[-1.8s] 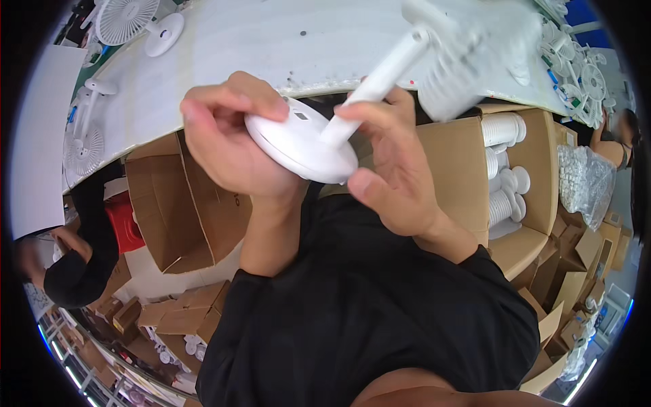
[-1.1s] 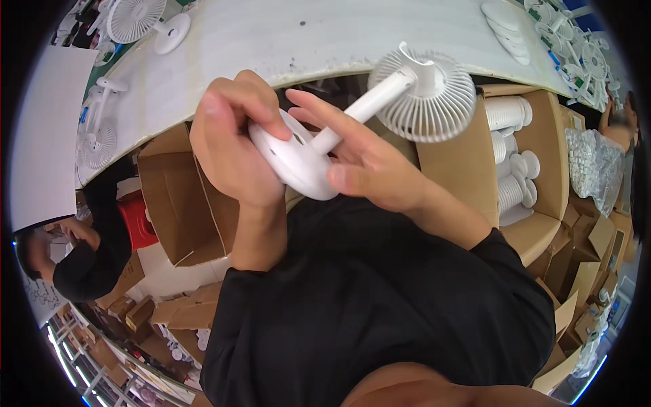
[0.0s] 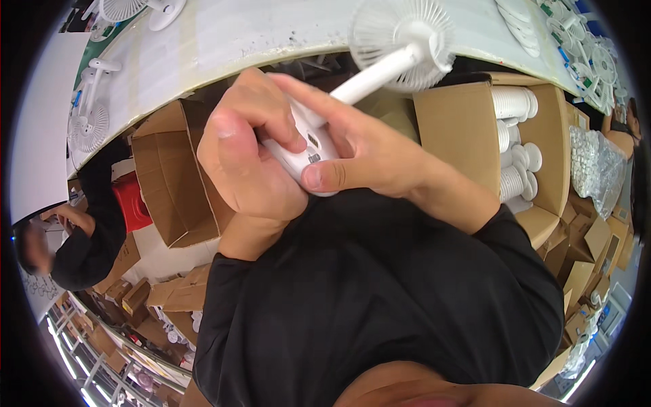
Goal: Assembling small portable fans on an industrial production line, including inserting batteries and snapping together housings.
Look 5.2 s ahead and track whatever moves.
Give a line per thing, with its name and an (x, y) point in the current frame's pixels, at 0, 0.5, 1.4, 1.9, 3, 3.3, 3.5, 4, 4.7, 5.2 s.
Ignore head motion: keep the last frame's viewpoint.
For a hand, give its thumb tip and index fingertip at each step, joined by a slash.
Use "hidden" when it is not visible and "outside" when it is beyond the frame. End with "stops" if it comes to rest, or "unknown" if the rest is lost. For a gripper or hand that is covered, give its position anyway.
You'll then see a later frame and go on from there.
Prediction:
white portable fan: (361, 86) (365, 79) (413, 105) outside outside stops
white portable fan: hidden hidden hidden outside outside outside (381, 6) outside (417, 1) outside
blue cylindrical battery: hidden hidden hidden outside (349, 3) (370, 78) (358, 77) (375, 79) (401, 83) (421, 78)
left hand: (211, 120)/(291, 142) (215, 165)/(297, 163) (268, 149)/(339, 159) (284, 19)/(293, 17) (333, 20)/(327, 8) (358, 26)/(347, 9) (358, 26)/(352, 11) (371, 37)/(375, 27) (376, 8)/outside (378, 13)/(385, 2)
right hand: (305, 187)/(274, 94) (313, 203)/(274, 83) (340, 213)/(305, 81) (416, 14)/outside outside (414, 34)/(423, 28) (407, 52)/(418, 46) (423, 45)/(433, 43) (411, 11)/outside outside

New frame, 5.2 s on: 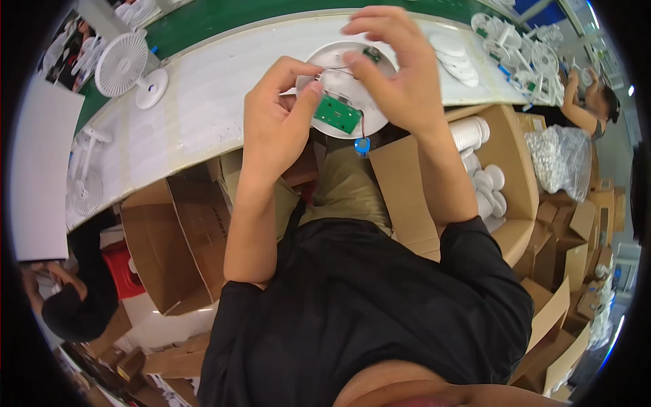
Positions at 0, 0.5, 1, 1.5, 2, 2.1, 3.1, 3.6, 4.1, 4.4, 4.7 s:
white portable fan: (346, 88) (297, 79) (326, 82) (344, 84) (327, 84) (321, 84) (283, 112) (209, 159) (187, 149) (216, 149) (213, 99)
blue cylindrical battery: (362, 146) (344, 130) (391, 108) (366, 75) (326, 86) (321, 86) (278, 116) (169, 191) (169, 193) (199, 191) (192, 143)
white portable fan: hidden hidden hidden hidden hidden hidden outside outside (361, 13) (400, 37) (387, 35)
round white base cover: hidden hidden hidden hidden hidden hidden outside outside outside (395, 14) (369, 23)
left hand: (320, 96)/(324, 85) (264, 93)/(259, 81) (297, 92)/(293, 79) (324, 95)/(322, 83) (316, 89)/(310, 80) (312, 88)/(305, 80) (247, 124)/(249, 117) (162, 193)/(156, 181) (169, 194)/(160, 184) (184, 175)/(177, 164) (186, 148)/(183, 135)
right hand: (355, 58)/(351, 35) (346, 148)/(337, 125) (362, 123)/(369, 81) (377, 92)/(380, 68) (366, 95)/(359, 82) (363, 93)/(357, 79) (380, 47)/(376, 41) (323, 1)/(329, 1) (372, 11)/(367, 5) (402, 30)/(400, 22) (381, 38)/(381, 32)

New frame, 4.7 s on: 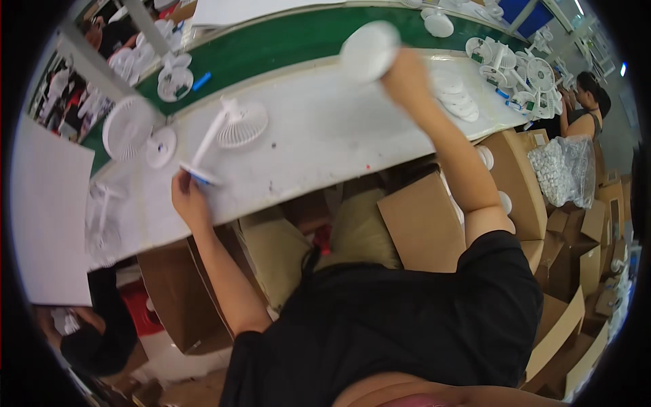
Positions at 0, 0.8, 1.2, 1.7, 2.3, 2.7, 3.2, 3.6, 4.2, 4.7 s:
white portable fan: (219, 134) (239, 112) stops
blue cylindrical battery: (199, 178) (220, 143) stops
white portable fan: (387, 63) (387, 84) (395, 56) (288, 124) (184, 245) (188, 242) (173, 265) (119, 276) (90, 236) (86, 232)
round white base cover: (368, 52) (330, 90) (317, 76) (320, 86) (325, 105) stops
left hand: (193, 182)/(190, 170) (330, 101)/(287, 76) (342, 80)/(313, 66) (296, 147)/(272, 130) (204, 263)/(181, 278) (205, 238)/(186, 238) (191, 270)/(181, 265) (119, 272)/(118, 272) (90, 239)/(90, 238) (86, 232)/(84, 232)
right hand: (380, 65)/(380, 59) (355, 83)/(355, 78) (394, 61)/(391, 55) (283, 73)/(267, 72) (168, 192)/(165, 193) (170, 199)/(168, 200) (157, 245)/(149, 246) (229, 180)/(223, 183) (226, 157)/(223, 157) (229, 154)/(233, 156)

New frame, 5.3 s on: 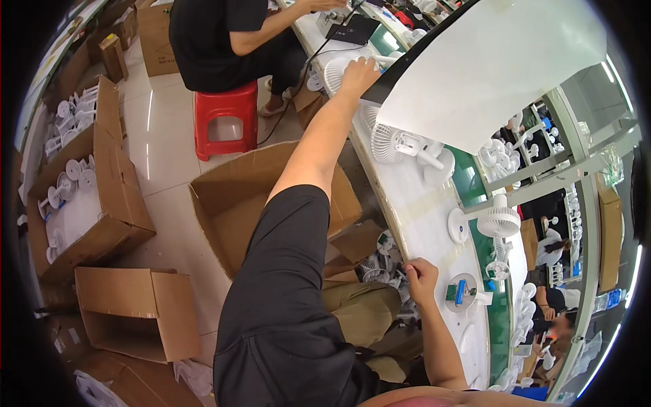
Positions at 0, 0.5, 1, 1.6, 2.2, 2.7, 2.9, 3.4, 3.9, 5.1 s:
white portable fan: (468, 294) (468, 294) (468, 294) (468, 294) (465, 281) stops
blue cylindrical battery: (460, 292) (460, 292) (460, 292) (460, 292) (384, 238) (345, 189) stops
white portable fan: (498, 265) (498, 265) (498, 265) (498, 265) (494, 276) (490, 360) (483, 363) (512, 360) stops
white portable fan: hidden hidden hidden hidden hidden (539, 326) (539, 326) (539, 326) (539, 306) (524, 333)
left hand: (374, 76)/(372, 74) (320, 65)/(318, 56) (319, 340)/(327, 340) (387, 214)/(392, 208) (389, 224)/(395, 216) (377, 210)/(384, 207) (378, 207)/(383, 205) (375, 206)/(379, 205) (368, 212)/(368, 210) (370, 215)/(378, 207)
right hand: (408, 269)/(404, 268) (391, 256)/(388, 255) (374, 252)/(369, 246) (457, 291)/(463, 283) (489, 270)/(486, 272) (448, 350)/(455, 352) (442, 355)/(452, 356) (488, 306)/(491, 303) (525, 305)/(524, 312) (496, 338)/(498, 326)

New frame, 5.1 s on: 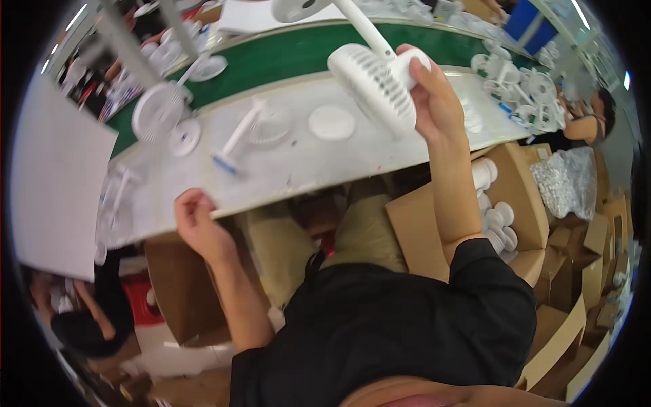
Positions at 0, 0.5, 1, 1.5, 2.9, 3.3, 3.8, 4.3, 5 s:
white portable fan: (247, 130) (247, 130) (247, 130) (247, 130) (247, 130) (247, 130) (247, 130) (247, 130) (241, 165)
blue cylindrical battery: (225, 165) (225, 165) (225, 165) (225, 165) (225, 165) (225, 165) (225, 165) (225, 165) (231, 184)
white portable fan: (366, 56) (219, 158) (153, 231) (157, 240) (130, 133) hidden hidden hidden hidden
left hand: (206, 203)/(200, 192) (296, 171)/(201, 180) (150, 248)/(144, 233) (177, 250)/(150, 232) (115, 135)/(126, 111) (123, 164)/(131, 164) (119, 168)/(127, 161) (181, 259)/(181, 254) (199, 224)/(197, 186)
right hand: (415, 62)/(401, 51) (254, 131)/(238, 127) (238, 179)/(227, 180) (151, 198)/(162, 210) (279, 113)/(261, 94) (262, 136)/(245, 119) (252, 144)/(236, 129) (228, 215)/(213, 206) (248, 246)/(233, 215)

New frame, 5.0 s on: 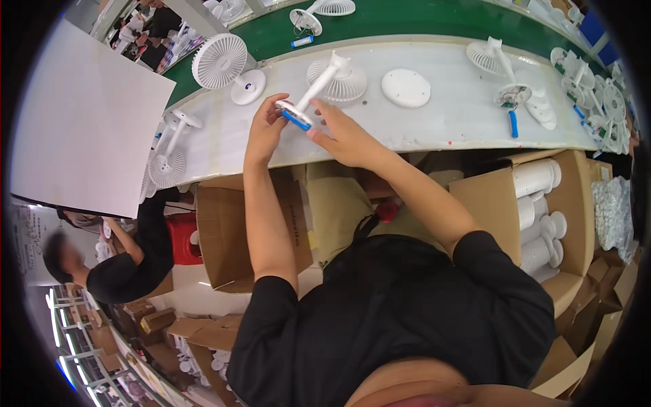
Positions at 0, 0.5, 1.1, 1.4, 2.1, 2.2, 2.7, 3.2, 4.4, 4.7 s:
white portable fan: (316, 90) (413, 52) (423, 47) (409, 47) (432, 52) (430, 53) (415, 62) (410, 68) (414, 79) (416, 81)
blue cylindrical battery: (296, 120) (422, 48) (429, 45) (411, 48) (440, 49) (437, 53) hidden hidden hidden hidden
round white base cover: (406, 88) (406, 88) (406, 88) (406, 55) (452, 81) (436, 75) (419, 80) (417, 91) (420, 109) (422, 112)
left hand: (284, 120)/(287, 96) (383, 73)/(374, 52) (374, 90)/(360, 70) (358, 90)/(339, 73) (374, 83)/(375, 69) (384, 85)/(386, 71) (405, 96)/(393, 78) (406, 97)/(392, 84) (379, 101)/(400, 90) (381, 101)/(403, 89)
right hand: (322, 125)/(315, 105) (411, 57)/(398, 48) (403, 67)/(394, 50) (414, 58)/(425, 54) (466, 78)/(462, 57) (451, 78)/(447, 57) (433, 79)/(430, 57) (430, 92)/(426, 62) (428, 103)/(423, 83) (426, 102)/(425, 83)

